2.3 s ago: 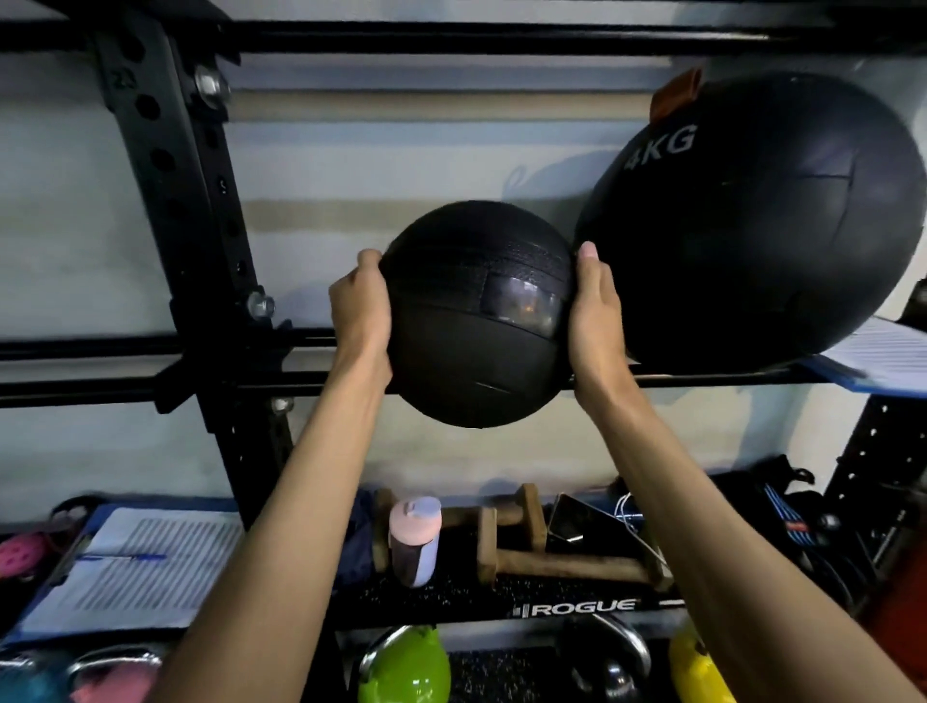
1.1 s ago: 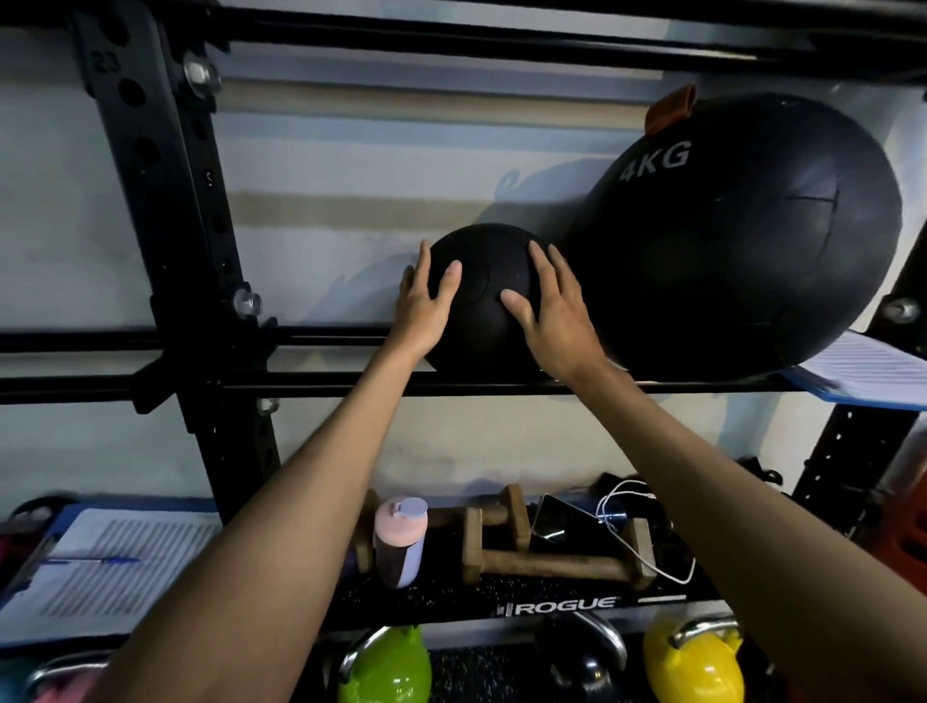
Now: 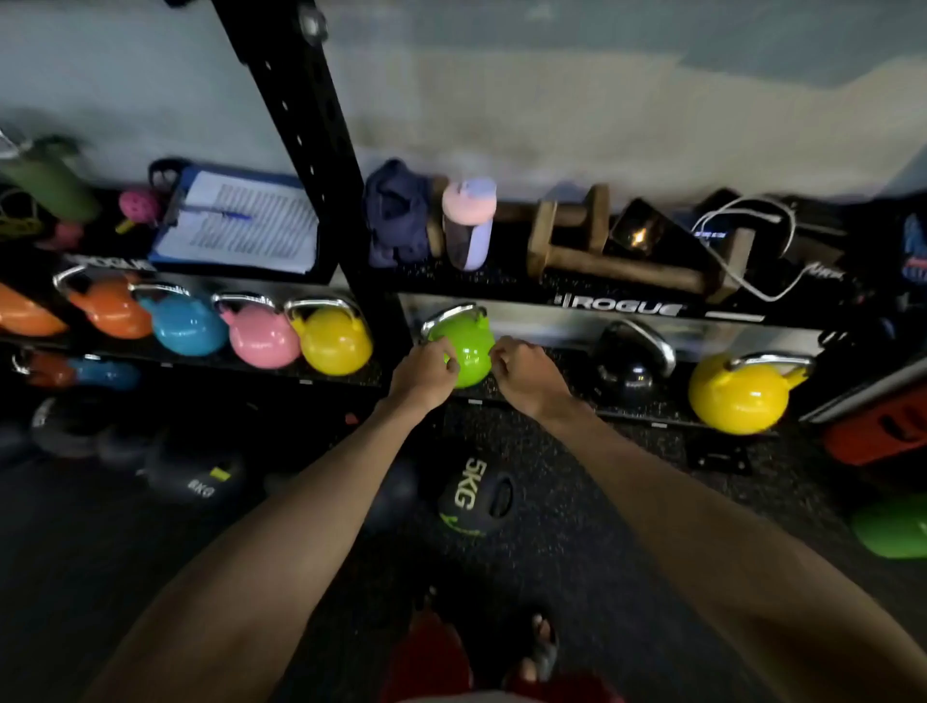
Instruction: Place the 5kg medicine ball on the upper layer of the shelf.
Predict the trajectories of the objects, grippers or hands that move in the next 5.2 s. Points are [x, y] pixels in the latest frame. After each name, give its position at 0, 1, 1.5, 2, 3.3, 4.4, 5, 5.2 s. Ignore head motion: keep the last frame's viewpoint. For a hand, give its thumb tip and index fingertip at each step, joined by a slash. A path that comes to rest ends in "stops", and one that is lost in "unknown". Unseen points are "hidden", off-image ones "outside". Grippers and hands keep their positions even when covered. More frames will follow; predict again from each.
5kg medicine ball with handles and green handprint: [472, 493] [472, 493] [475, 488] [491, 506] [385, 429] outside outside outside
left hand: [449, 370]/[454, 371] [450, 492]/[442, 484] [443, 486]/[436, 493] [457, 502]/[453, 497] [307, 442]/[323, 441] outside outside outside
right hand: [496, 367]/[493, 368] [499, 523]/[505, 527] [502, 517]/[505, 521] [520, 540]/[510, 537] [454, 431]/[460, 441] outside outside outside

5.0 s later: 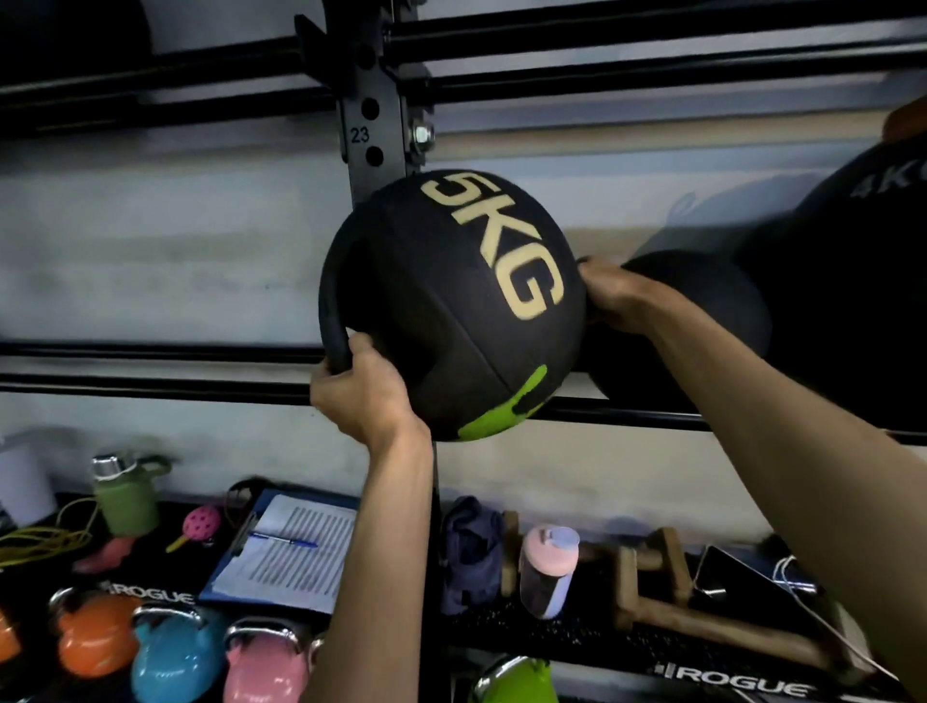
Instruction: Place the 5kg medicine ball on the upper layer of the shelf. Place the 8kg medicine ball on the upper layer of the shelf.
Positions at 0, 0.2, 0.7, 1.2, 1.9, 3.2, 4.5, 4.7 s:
5kg medicine ball with handles and green handprint: [453, 304] [477, 305] [504, 298] [517, 286] [527, 289] [534, 293] hidden hidden
left hand: [367, 340]/[366, 345] [392, 317]/[383, 326] [444, 264]/[384, 268] [451, 230]/[422, 214] [458, 210]/[445, 203] [468, 241]/[466, 215] outside outside
right hand: [557, 288]/[544, 309] [566, 293]/[554, 303] [613, 303]/[615, 273] [634, 280]/[630, 280] [641, 298]/[630, 273] [590, 250]/[612, 231] outside outside

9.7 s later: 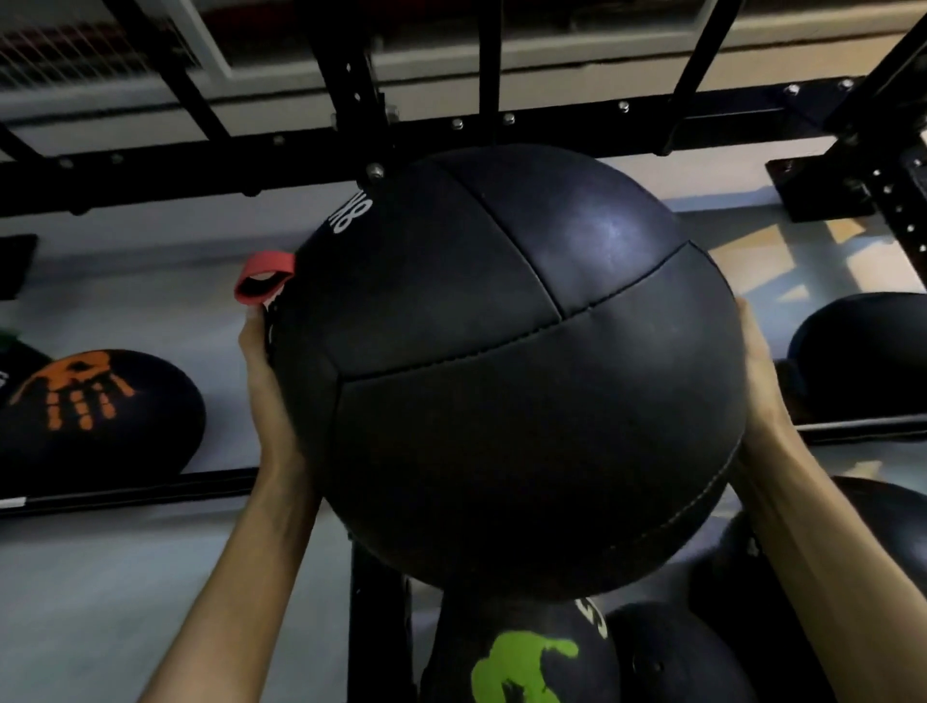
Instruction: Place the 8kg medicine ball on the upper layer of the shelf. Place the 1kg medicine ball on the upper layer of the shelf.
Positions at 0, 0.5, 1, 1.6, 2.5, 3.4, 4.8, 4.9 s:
large black 8kg medicine ball with red loops: hidden hidden [544, 334] [539, 351] [524, 357] hidden hidden hidden

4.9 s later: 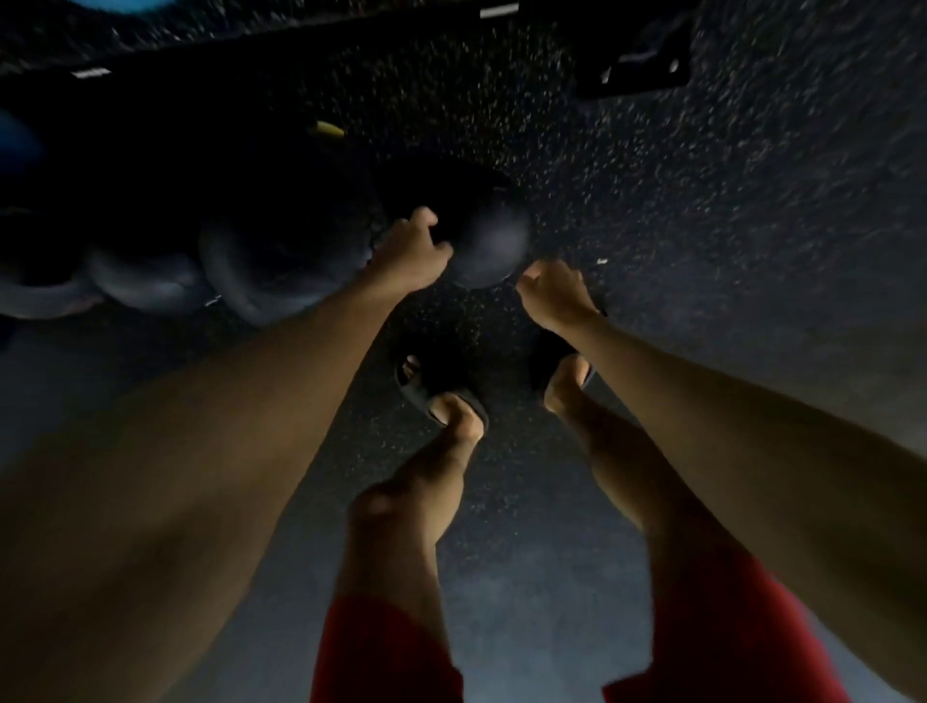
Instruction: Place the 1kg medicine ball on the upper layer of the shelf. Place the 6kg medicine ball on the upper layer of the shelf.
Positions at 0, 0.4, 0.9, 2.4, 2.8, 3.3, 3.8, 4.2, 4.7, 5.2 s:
small black 1kg medicine ball: [469, 228] [469, 228] [496, 226] hidden hidden hidden hidden hidden hidden hidden
left hand: [448, 240]/[433, 221] [473, 174]/[453, 167] [491, 180]/[471, 168] unknown
right hand: [527, 276]/[526, 297] [537, 247]/[519, 268] [536, 248]/[501, 254] unknown

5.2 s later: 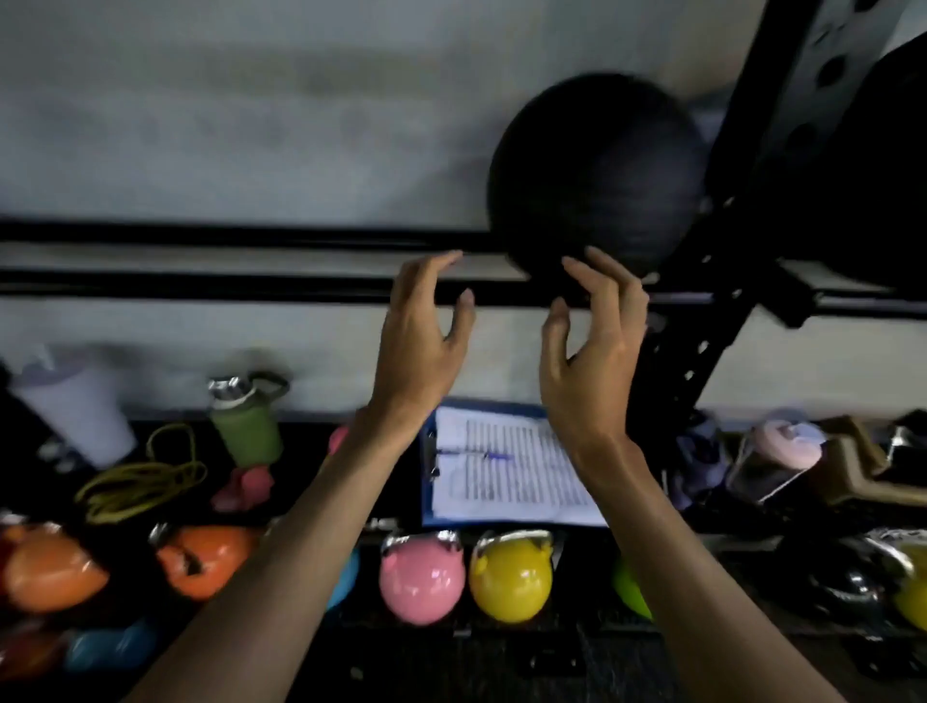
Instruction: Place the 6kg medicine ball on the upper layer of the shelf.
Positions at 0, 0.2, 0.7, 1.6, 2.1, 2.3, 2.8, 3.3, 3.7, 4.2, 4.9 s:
left hand: [449, 306]/[442, 274] [318, 474]/[327, 460] outside [265, 691]/[255, 691] [287, 694]/outside [281, 699]/outside outside outside outside unknown
right hand: [546, 319]/[550, 285] [397, 489]/[390, 464] outside outside outside outside outside outside outside unknown

